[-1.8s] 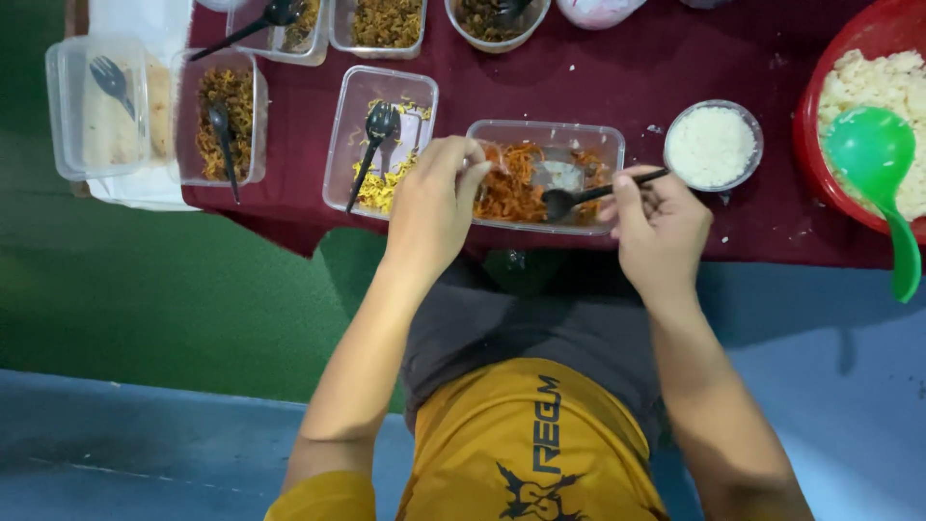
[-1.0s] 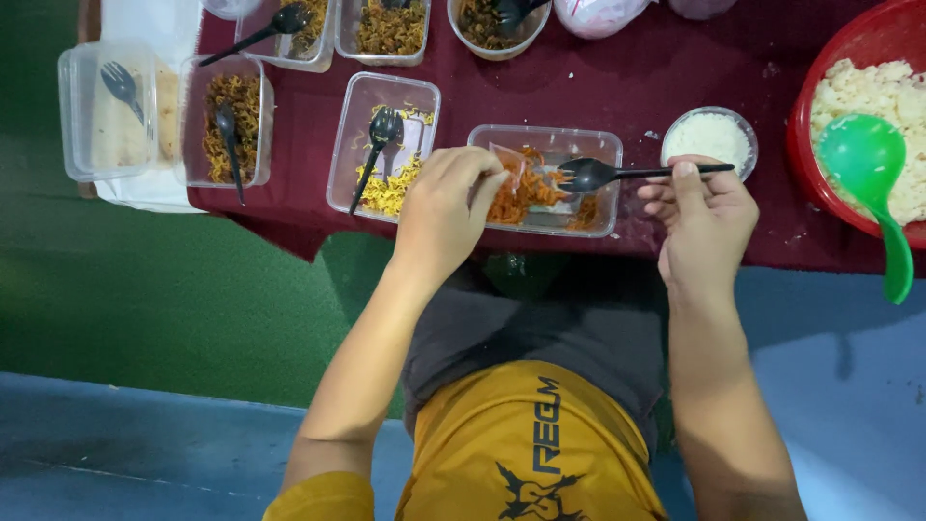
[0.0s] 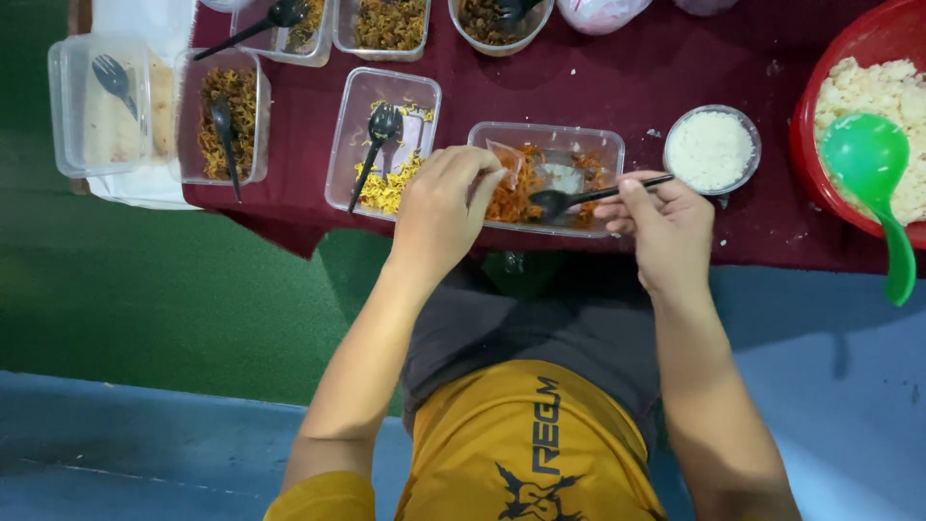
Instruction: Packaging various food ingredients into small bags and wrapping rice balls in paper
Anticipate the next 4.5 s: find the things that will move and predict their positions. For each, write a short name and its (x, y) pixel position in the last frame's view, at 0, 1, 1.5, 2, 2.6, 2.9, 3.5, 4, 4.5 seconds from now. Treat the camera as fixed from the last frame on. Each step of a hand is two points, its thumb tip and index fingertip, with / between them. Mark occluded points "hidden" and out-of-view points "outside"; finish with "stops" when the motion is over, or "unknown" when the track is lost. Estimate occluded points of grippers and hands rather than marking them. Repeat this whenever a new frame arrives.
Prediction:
clear rectangular tub of orange shredded food: (546, 178) (546, 178) (546, 178) (546, 178) (546, 178) (546, 178) (546, 178) (546, 178) (516, 163)
black plastic spork: (593, 194) (601, 170) (595, 172) (616, 196) (595, 197) stops
small zip bag with orange food: (503, 162) (528, 177) (527, 180) (517, 164) (575, 242) (563, 263) (541, 278) (565, 271) (603, 260)
left hand: (500, 173)/(500, 173) (508, 187)/(517, 174) (529, 181)/(522, 181) (512, 157)/(505, 158) (570, 234)/(574, 229) (560, 261)/(558, 254) (534, 266)/(538, 270) (485, 197)/(474, 187) (440, 162)/(450, 171)
right hand: (628, 181)/(619, 177) (624, 175)/(624, 163) (617, 181)/(616, 166) (653, 182)/(660, 174) (573, 242)/(583, 208) (572, 255)/(570, 247) (549, 263)/(551, 268) (579, 257)/(585, 263) (641, 241)/(641, 245)

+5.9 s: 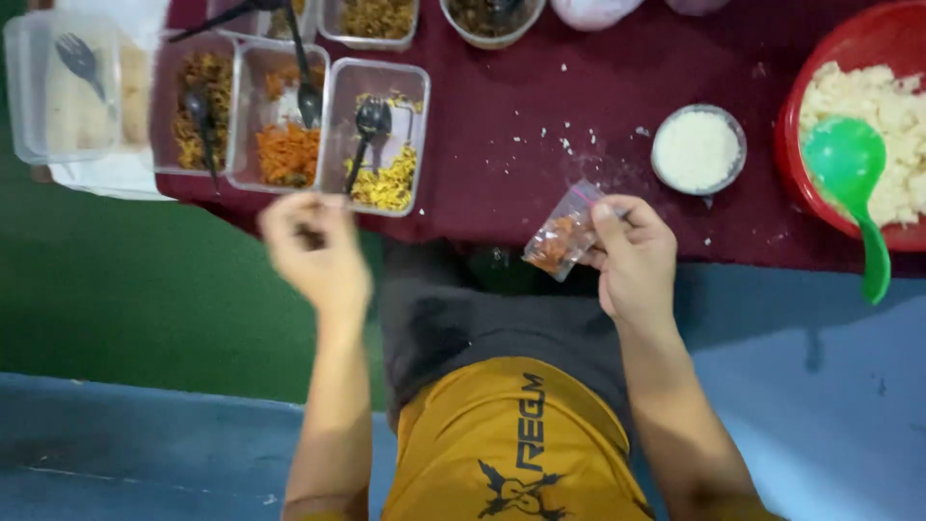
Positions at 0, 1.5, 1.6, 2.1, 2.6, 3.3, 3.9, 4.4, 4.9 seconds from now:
small zip bag with orange food: (564, 232) (606, 122) stops
small clear zip bag with red seal: hidden hidden hidden hidden hidden (603, 177) (663, 214) (646, 209) (502, 266)
left hand: (327, 199)/(314, 194) (595, 163)/(605, 133) (587, 168)/(598, 134) (589, 128)/(582, 122) (529, 233)/(528, 235) (555, 142)/(558, 140) outside unknown
right hand: (603, 207)/(602, 206) (640, 184)/(666, 150) (631, 179)/(657, 144) (641, 28)/(659, 18) (658, 3)/outside (652, 188)/(663, 187) (706, 226)/(716, 229) (686, 220)/(696, 219) (539, 256)/(542, 249)

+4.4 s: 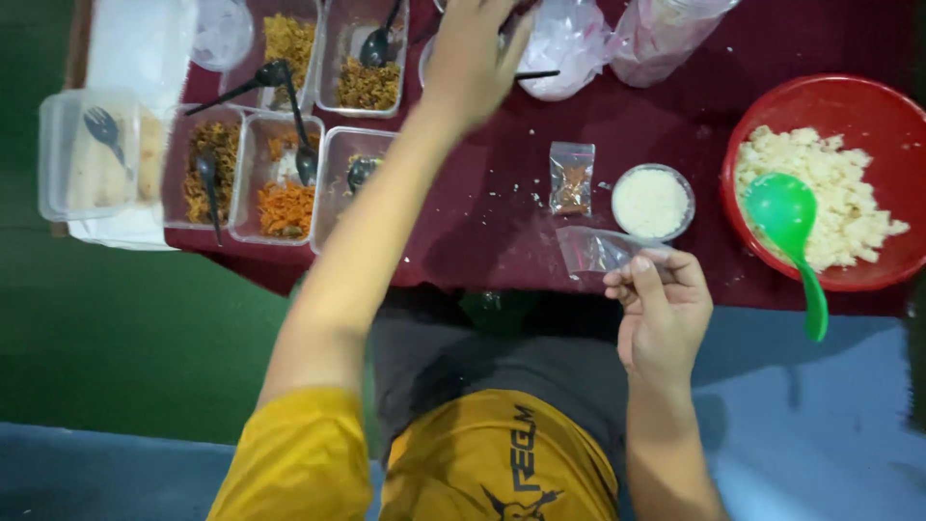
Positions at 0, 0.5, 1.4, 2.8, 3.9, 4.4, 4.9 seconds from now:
small clear zip bag with red seal: (602, 250) (477, 305) (459, 265) (367, 277) (406, 246) (502, 273) (511, 295)
clear rectangular tub of brown fried food: (362, 54) (362, 54) (362, 54) (335, 44) (498, 230) stops
right hand: (638, 260)/(647, 259) (511, 295)/(513, 289) (476, 216)/(475, 216) (375, 74)/(365, 72) (487, 305)/(488, 295) (502, 304)/(508, 291) (509, 312)/(511, 305)

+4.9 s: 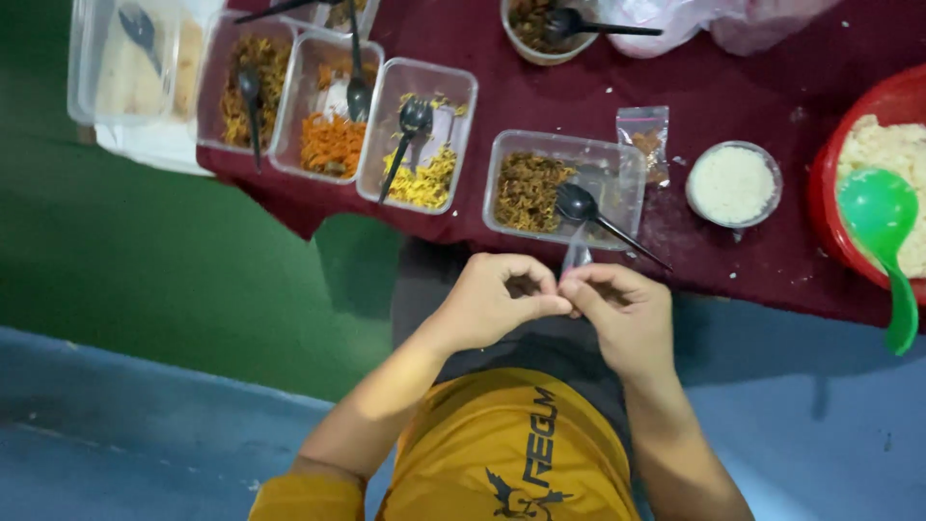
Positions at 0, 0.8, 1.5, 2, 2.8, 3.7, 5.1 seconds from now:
small clear zip bag with red seal: (576, 262) (548, 287) (549, 285) (525, 231) (535, 245) (491, 170) (506, 165)
black plastic spork: (609, 226) (609, 226) (609, 226) (609, 226) (606, 227) (624, 193) (629, 211)
left hand: (563, 298)/(555, 296) (537, 274)/(535, 296) (529, 298)/(536, 292) (511, 235)/(517, 233) (523, 260)/(524, 259) (495, 181)/(498, 170) (485, 174)/(489, 166)
right hand: (567, 280)/(571, 274) (550, 275)/(549, 269) (577, 278)/(569, 270) (563, 268)/(563, 253) (593, 253)/(606, 229) (658, 202)/(656, 187) (684, 210)/(665, 203)

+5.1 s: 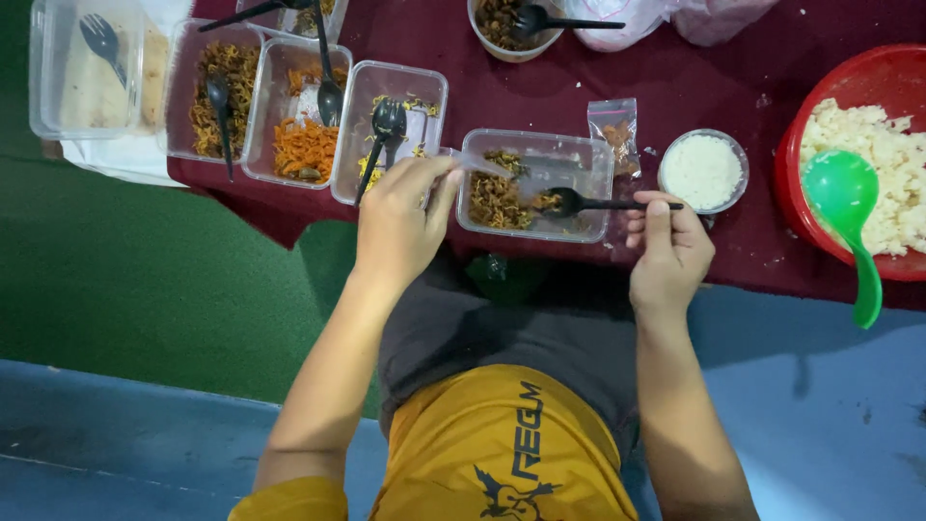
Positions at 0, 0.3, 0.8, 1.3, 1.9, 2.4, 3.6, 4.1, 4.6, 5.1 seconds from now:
small clear zip bag with red seal: (477, 164) (489, 173) (491, 161) (500, 172) (525, 199) (529, 199) hidden (495, 163) (495, 167) (502, 151)
black plastic spork: (605, 204) (575, 209) (608, 198) (616, 193) (612, 168) (582, 168) (637, 178) (600, 188) (579, 208) (624, 203)
left hand: (458, 173)/(460, 165) (473, 185)/(476, 179) (482, 177)/(481, 170) (500, 186)/(494, 183) (535, 195)/(524, 191) (520, 192)/(522, 192) (505, 185)/(507, 199) (477, 171)/(482, 170) (479, 176)/(484, 170) (508, 164)/(503, 161)
right hand: (655, 200)/(637, 195) (619, 204)/(604, 197) (659, 202)/(644, 193) (673, 200)/(655, 192) (661, 149)/(638, 154) (627, 144)/(609, 148) (698, 165)/(676, 168) (639, 186)/(619, 185) (610, 207)/(595, 198) (678, 207)/(660, 199)

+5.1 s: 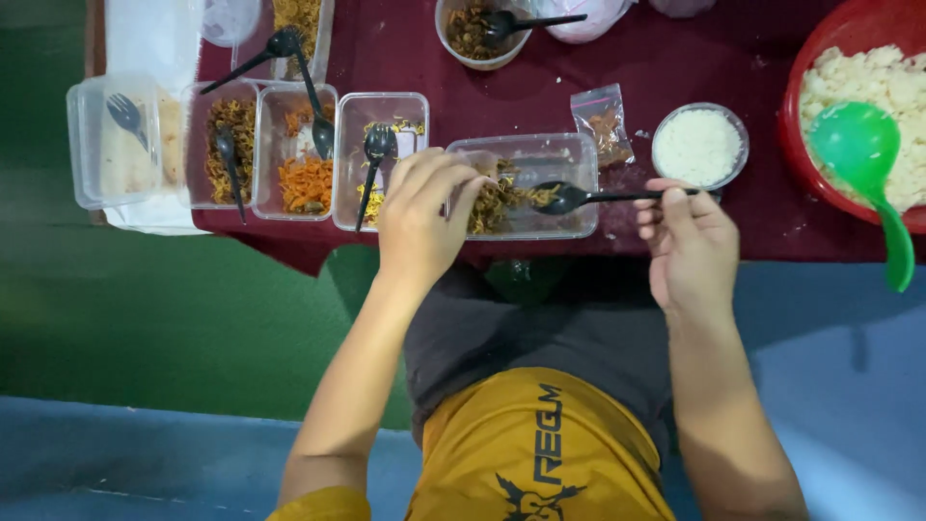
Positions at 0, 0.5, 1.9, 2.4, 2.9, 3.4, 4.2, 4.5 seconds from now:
small clear zip bag with red seal: (475, 164) (507, 190) (466, 173) (485, 174) (514, 181) (511, 186) (462, 182) (469, 178)
black plastic spork: (611, 195) (588, 166) (555, 200) (598, 185) (605, 145) (565, 159) (556, 179) (580, 174)
left hand: (483, 176)/(476, 173) (514, 175)/(505, 186) (459, 186)/(459, 186) (472, 171)/(469, 173) (500, 186)/(502, 180) (502, 192)/(497, 186) (463, 198)/(460, 198) (468, 194)/(466, 191)
right hand: (670, 190)/(651, 185) (646, 158)/(623, 157) (589, 199)/(579, 192) (650, 185)/(638, 177) (672, 129)/(648, 129) (626, 151)/(605, 147) (597, 170)/(583, 165) (635, 163)/(622, 158)

